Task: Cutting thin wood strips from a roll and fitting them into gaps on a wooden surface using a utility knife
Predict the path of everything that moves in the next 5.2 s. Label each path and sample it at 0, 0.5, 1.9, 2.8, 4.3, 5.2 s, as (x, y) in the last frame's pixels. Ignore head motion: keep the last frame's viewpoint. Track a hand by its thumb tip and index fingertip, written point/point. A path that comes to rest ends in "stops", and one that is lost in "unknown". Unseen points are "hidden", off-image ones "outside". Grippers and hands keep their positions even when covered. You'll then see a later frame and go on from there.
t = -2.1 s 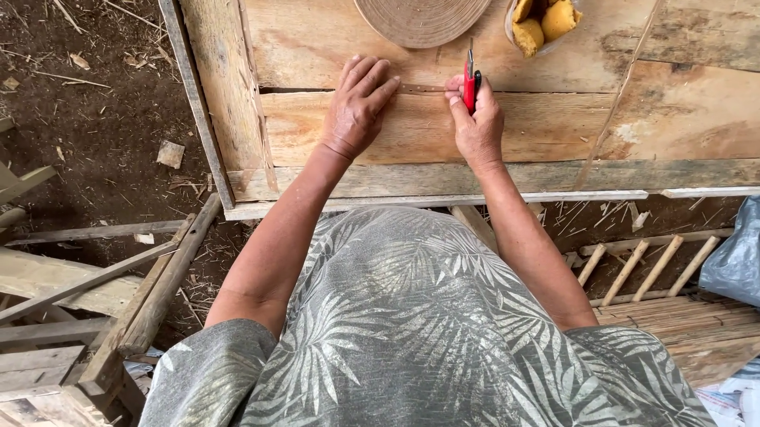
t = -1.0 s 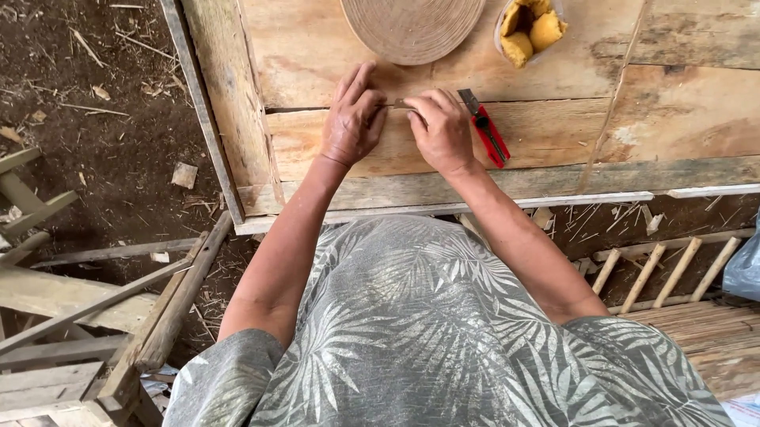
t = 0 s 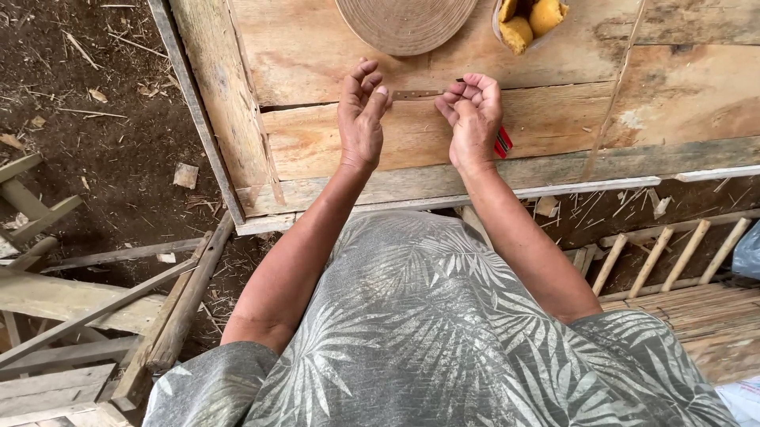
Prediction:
left hand: (382, 89)/(375, 66) (386, 93)/(364, 62) (377, 89)/(382, 102) (386, 89)/(385, 100) (407, 101)/(396, 97) (398, 94)/(392, 99)
right hand: (459, 108)/(466, 80) (448, 102)/(445, 87) (442, 110)/(444, 101) (447, 107)/(445, 100) (500, 89)/(505, 71) (504, 21)/(505, 44)

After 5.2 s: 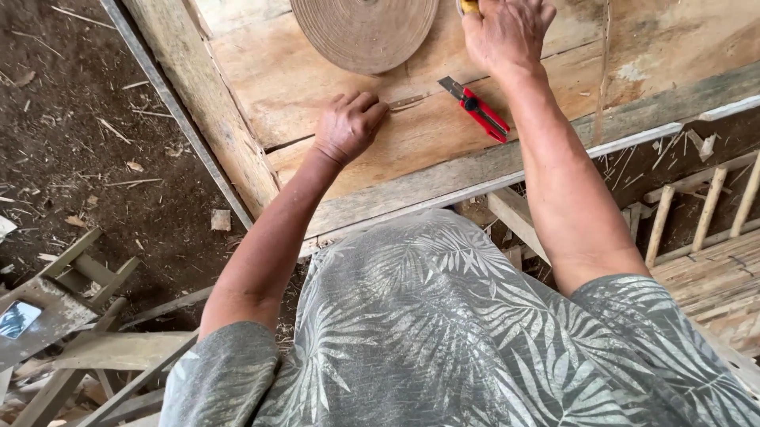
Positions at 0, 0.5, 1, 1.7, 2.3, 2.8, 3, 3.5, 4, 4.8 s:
left hand: (385, 104)/(381, 110) (383, 108)/(380, 114) (387, 108)/(384, 111) (375, 108)/(379, 109) (370, 110)/(385, 105) (371, 109)/(387, 102) (371, 108)/(386, 102) (370, 114)/(390, 101) stops
right hand: (472, 10)/(480, 30) (418, 131)/(409, 114) (408, 122)/(404, 105) (406, 113)/(401, 98) (404, 121)/(386, 107) (428, 117)/(404, 104) (439, 116)/(416, 102) (397, 120)/(410, 103) (386, 124)/(394, 104) (405, 122)/(399, 84)

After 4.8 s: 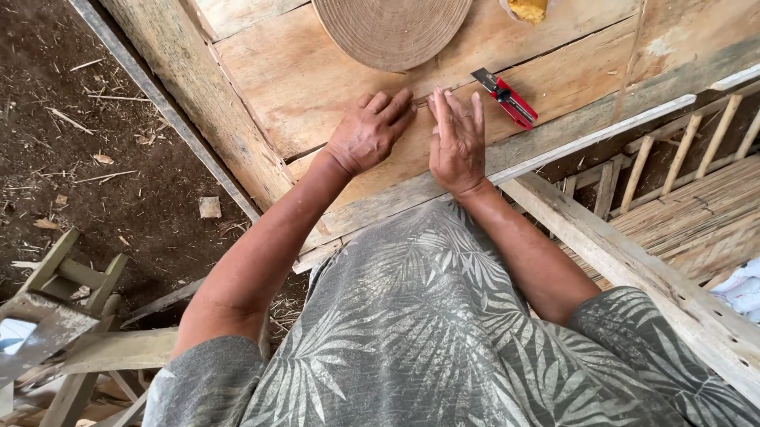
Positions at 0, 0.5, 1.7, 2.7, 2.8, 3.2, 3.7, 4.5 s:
left hand: (400, 123)/(413, 113) (398, 123)/(409, 115) (421, 151)/(411, 119) (389, 178)/(366, 159) (373, 182)/(345, 162) (266, 178)/(227, 163) (287, 160)/(247, 145) (400, 81)/(383, 91)
right hand: (439, 125)/(435, 88) (434, 121)/(428, 90) (514, 132)/(544, 103) (504, 121)/(522, 91) (503, 119)/(519, 91) (504, 110)/(516, 91) (499, 116)/(516, 95) (492, 114)/(507, 98)

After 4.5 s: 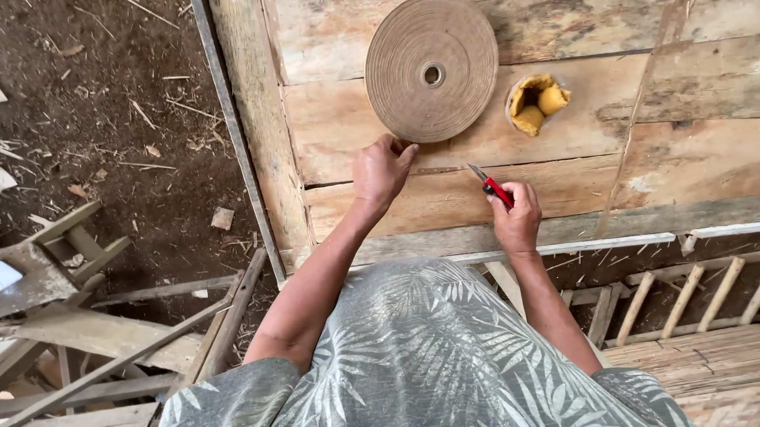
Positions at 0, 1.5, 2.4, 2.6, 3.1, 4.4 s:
red utility knife: (492, 187) (349, 114) (378, 139) (372, 136) (373, 133) (419, 175)
thin brown strip: hidden (334, 146) (352, 116) (350, 116) (348, 116) (406, 177)
left hand: (416, 149)/(400, 153) (310, 163)/(313, 164) (349, 116)/(331, 129) (347, 116)/(330, 129) (343, 116)/(329, 127) (383, 182)/(374, 143)
right hand: (488, 197)/(502, 187) (355, 130)/(351, 112) (389, 158)/(379, 130) (388, 157)/(375, 128) (400, 153)/(381, 129) (434, 174)/(434, 168)

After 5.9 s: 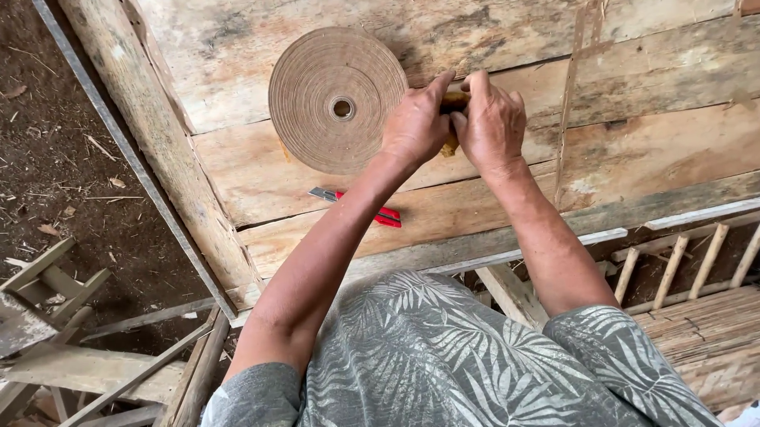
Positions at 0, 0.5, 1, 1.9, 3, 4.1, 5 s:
thin brown strip: (454, 100) (461, 103) (453, 106) (466, 89) (445, 104) (443, 100) (485, 89)
left hand: (440, 121)/(453, 74) (447, 103)/(453, 78) (442, 114)/(454, 83) (442, 111)/(443, 95) (435, 119)/(442, 95) (430, 124)/(438, 108) (263, 300)/(257, 294)
right hand: (455, 119)/(468, 89) (461, 110)/(478, 89) (457, 109)/(457, 110) (486, 91)/(490, 89) (458, 112)/(463, 102) (456, 114)/(458, 100) (470, 93)/(474, 87)

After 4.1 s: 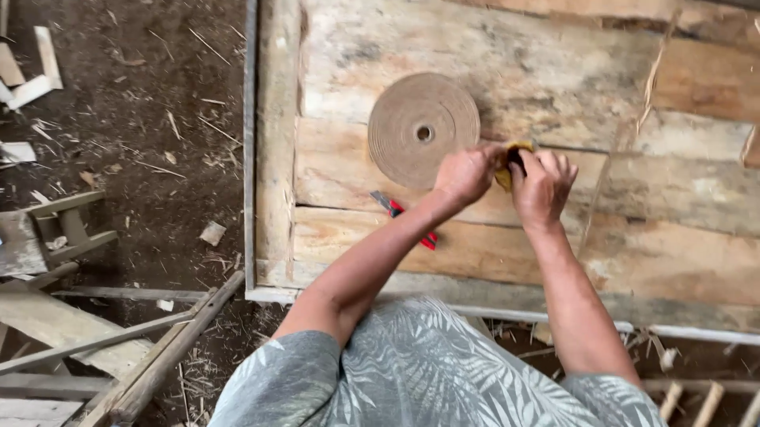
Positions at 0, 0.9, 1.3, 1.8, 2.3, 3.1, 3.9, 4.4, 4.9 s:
thin brown strip: (508, 152) (539, 159) (524, 159) (332, 246) (281, 254) (305, 256) (270, 256) (274, 266) (273, 264)
left hand: (495, 164)/(503, 156) (297, 271)/(297, 262) (222, 265)/(219, 257) (223, 241)/(215, 220) (258, 254)/(232, 215) (256, 268)/(257, 265) (252, 267)/(257, 261) (257, 265)/(257, 255) (259, 266)/(261, 251)
right hand: (513, 169)/(519, 156) (525, 159)/(530, 154) (537, 160)/(536, 159) (338, 269)/(342, 265) (289, 271)/(291, 274) (308, 270)/(312, 272) (280, 273)/(281, 274) (288, 277)/(288, 277) (286, 274)/(290, 277)

